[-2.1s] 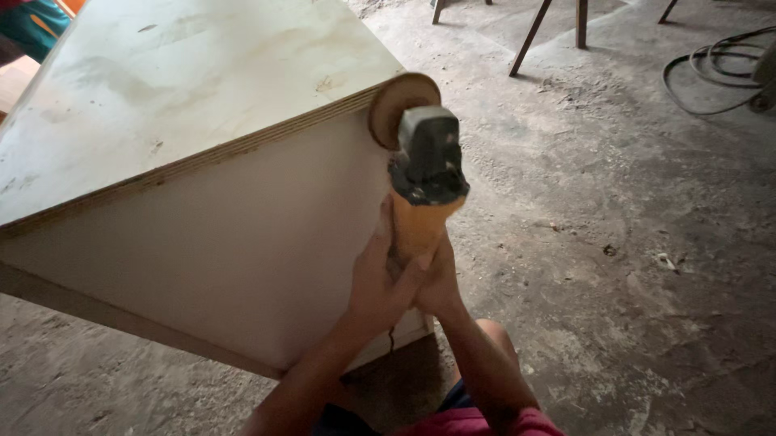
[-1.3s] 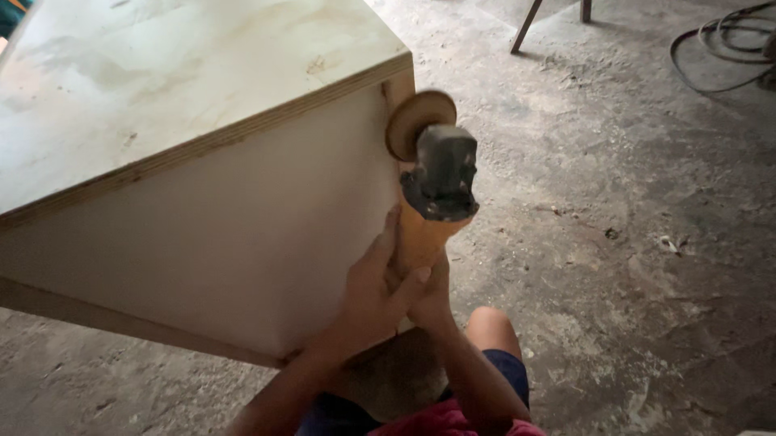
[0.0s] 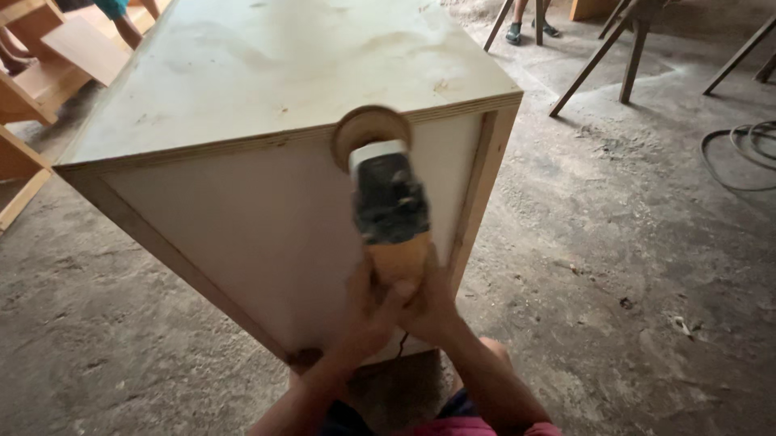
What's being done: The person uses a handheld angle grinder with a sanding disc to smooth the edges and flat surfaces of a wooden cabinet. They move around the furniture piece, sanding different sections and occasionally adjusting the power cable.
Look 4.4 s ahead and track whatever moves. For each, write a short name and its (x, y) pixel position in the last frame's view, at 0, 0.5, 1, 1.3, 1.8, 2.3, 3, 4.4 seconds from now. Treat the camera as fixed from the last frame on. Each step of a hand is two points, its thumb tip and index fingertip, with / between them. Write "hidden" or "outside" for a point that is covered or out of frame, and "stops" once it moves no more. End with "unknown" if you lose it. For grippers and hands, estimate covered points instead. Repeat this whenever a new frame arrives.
orange angle grinder: (393, 233) (425, 226) (440, 231) (463, 220) (453, 223) (418, 222) (402, 216) (483, 217)
left hand: (408, 277)/(398, 246) (428, 275)/(418, 239) (446, 275)/(422, 223) (458, 272)/(431, 217) (453, 270)/(429, 222) (428, 271)/(416, 228) (417, 270)/(405, 236) (477, 284)/(436, 215)
right hand: (375, 295)/(402, 239) (392, 291)/(414, 240) (406, 282)/(428, 242) (422, 278)/(454, 232) (415, 275)/(446, 233) (389, 289)/(420, 234) (384, 282)/(403, 236) (452, 265)/(464, 229)

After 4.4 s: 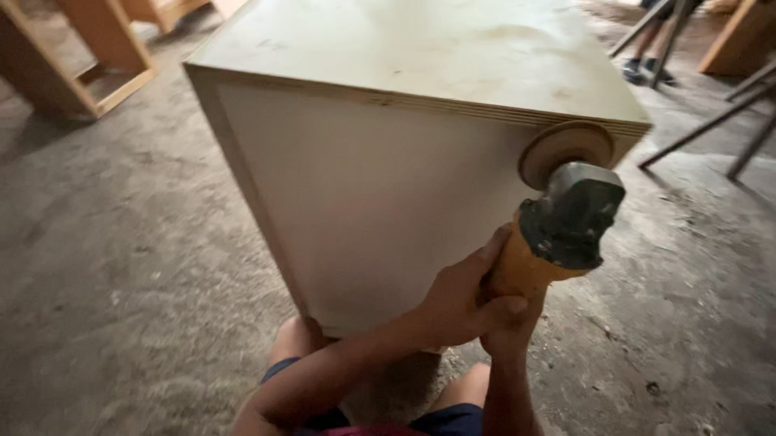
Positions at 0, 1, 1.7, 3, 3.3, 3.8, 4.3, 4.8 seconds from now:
orange angle grinder: (548, 242) (332, 207) (358, 179) (404, 217) (411, 211) (431, 210) (417, 206) (438, 212)
black power cable: hidden (273, 330) (257, 325) (341, 314) (349, 324) (359, 326) (363, 338) (376, 328)
left hand: (521, 306)/(500, 224) (301, 264)/(292, 192) (316, 253)/(309, 169) (377, 259)/(384, 203) (389, 260)/(388, 209) (408, 262)/(410, 202) (398, 259)/(408, 213) (425, 263)/(427, 210)
right hand: (497, 279)/(521, 248) (293, 264)/(326, 222) (318, 241)/(364, 202) (357, 263)/(403, 228) (357, 262)/(386, 232) (375, 261)/(428, 226) (371, 261)/(412, 226) (389, 263)/(437, 227)

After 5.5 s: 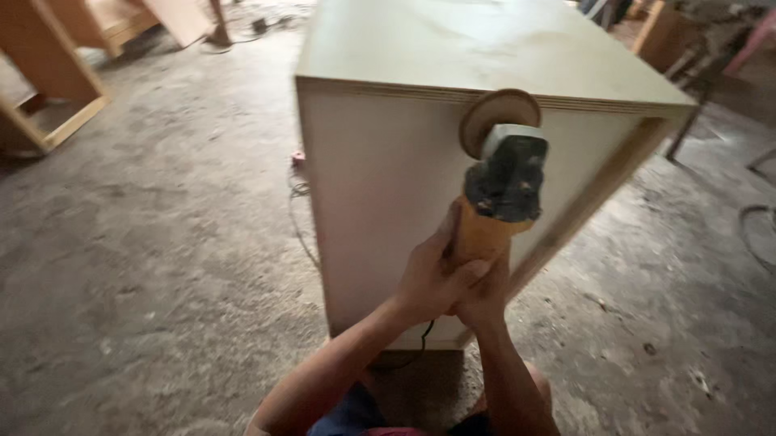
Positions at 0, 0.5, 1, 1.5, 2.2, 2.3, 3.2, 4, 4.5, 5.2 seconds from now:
orange angle grinder: (497, 210) (344, 190) (462, 202) (562, 208) (424, 198) (386, 195) (469, 201) (609, 205) outside (673, 340)
black power cable: (423, 342) (383, 343) (430, 328) (469, 329) (407, 331) (395, 334) (433, 318) (483, 319) (488, 313) (464, 347)
left hand: (481, 264)/(454, 199) (355, 247)/(335, 193) (458, 253)/(446, 204) (550, 256)/(524, 195) (422, 253)/(394, 194) (391, 251)/(362, 194) (465, 249)/(451, 195) (600, 253)/(579, 194) (653, 371)/(704, 323) (579, 422)/(614, 376)
right hand: (448, 255)/(478, 222) (335, 248)/(367, 205) (419, 252)/(458, 222) (491, 257)/(537, 218) (389, 267)/(417, 218) (363, 257)/(392, 216) (422, 252)/(466, 217) (536, 245)/(573, 224) (678, 335)/(671, 327) (598, 365)/(607, 371)

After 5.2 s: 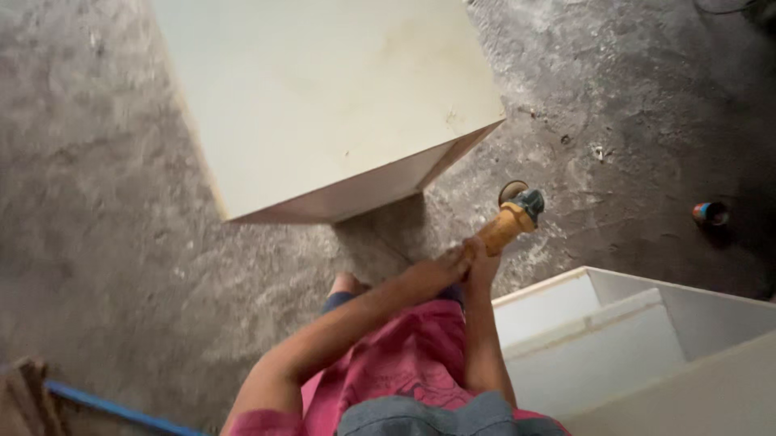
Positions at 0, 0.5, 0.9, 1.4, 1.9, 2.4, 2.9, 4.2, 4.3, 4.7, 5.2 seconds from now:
orange angle grinder: (509, 220) (464, 259) (398, 297) (378, 310) (393, 329) (395, 365) (337, 420) (431, 358) (465, 327) (520, 255) (500, 238)
black power cable: (398, 254) (383, 294) (305, 310) (274, 346) (169, 305) (181, 274) (107, 254) (186, 237) (240, 217) (316, 237) (316, 233)
left hand: (455, 279)/(472, 253) (385, 291)/(390, 276) (304, 297)/(304, 292) (236, 349)/(242, 343) (59, 223)/(47, 221) (109, 169)/(110, 167) (133, 129)/(127, 122) (138, 167)/(137, 141) (168, 171)/(177, 134) (278, 192)/(292, 138) (241, 211)/(265, 145)
right hand: (472, 240)/(477, 240) (441, 257)/(445, 254) (374, 295)/(386, 293) (354, 317)/(366, 313) (385, 337)/(372, 325) (382, 377)/(379, 352) (295, 431)/(333, 386) (414, 375)/(431, 334) (450, 335)/(466, 310) (507, 258)/(510, 247) (496, 239)/(484, 234)

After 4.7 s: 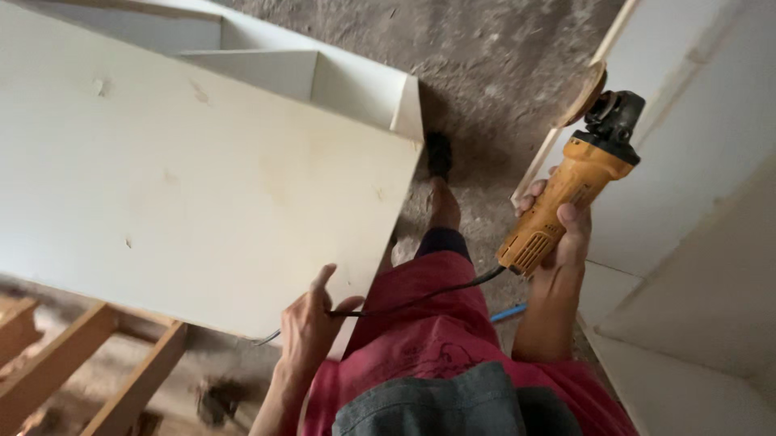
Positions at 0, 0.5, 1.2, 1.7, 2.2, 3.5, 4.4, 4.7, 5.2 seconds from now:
orange angle grinder: (575, 182) (542, 146) (519, 144) (509, 154) (526, 160) (426, 242) (392, 230) (394, 226) (387, 240)
black power cable: (410, 303) (405, 293) (394, 299) (384, 312) (381, 317) (384, 333) (365, 328) (366, 321) (367, 337)
left hand: (360, 300)/(326, 263) (357, 330)/(321, 287) (330, 336)/(297, 295) (317, 350)/(275, 305) (314, 364)/(299, 334) (403, 324)/(392, 291) (384, 321)/(358, 287) (384, 315)/(362, 284) (386, 333)/(355, 294)
right hand: (563, 208)/(558, 169) (540, 164)/(524, 145) (517, 160)/(499, 148) (500, 172)/(490, 158) (520, 177)/(509, 159) (413, 271)/(418, 249) (379, 265)/(384, 230) (382, 254)/(386, 226) (377, 276)/(380, 242)

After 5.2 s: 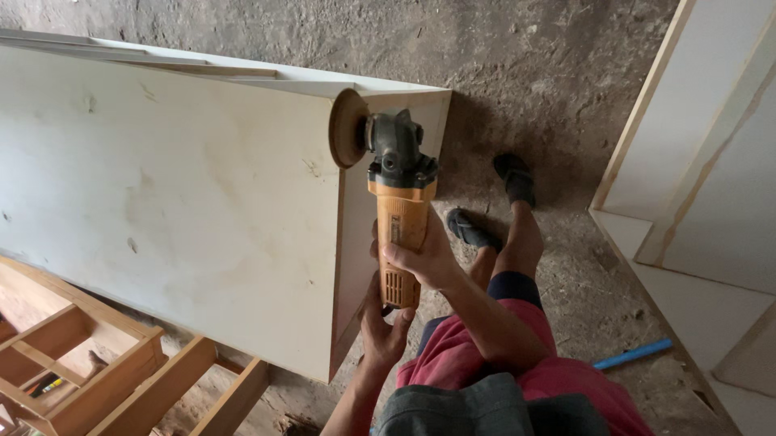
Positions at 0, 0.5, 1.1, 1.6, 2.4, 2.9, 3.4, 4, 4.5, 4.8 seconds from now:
orange angle grinder: (401, 206) (409, 197) (493, 149) (569, 125) (565, 107) (575, 112) (576, 131) (580, 146) (578, 232) (572, 247)
black power cable: (387, 311) (390, 301) (403, 237) (522, 238) (499, 224) (498, 230) (544, 252) (501, 255) hidden hidden
left hand: (411, 307)/(381, 267) (416, 291)/(394, 259) (467, 265)/(460, 226) (473, 248)/(454, 226) (437, 241)/(441, 241) (477, 233)/(458, 218) (523, 260)/(526, 236) (457, 262)/(461, 246) (553, 312)/(522, 238) (551, 322)/(511, 237)
right hand: (386, 246)/(388, 208) (389, 234)/(394, 201) (488, 177)/(487, 146) (562, 141)/(556, 131) (564, 118)/(557, 111) (568, 122)/(567, 112) (570, 146)/(558, 134) (577, 158)/(561, 135) (572, 257)/(565, 217) (571, 255)/(555, 224)

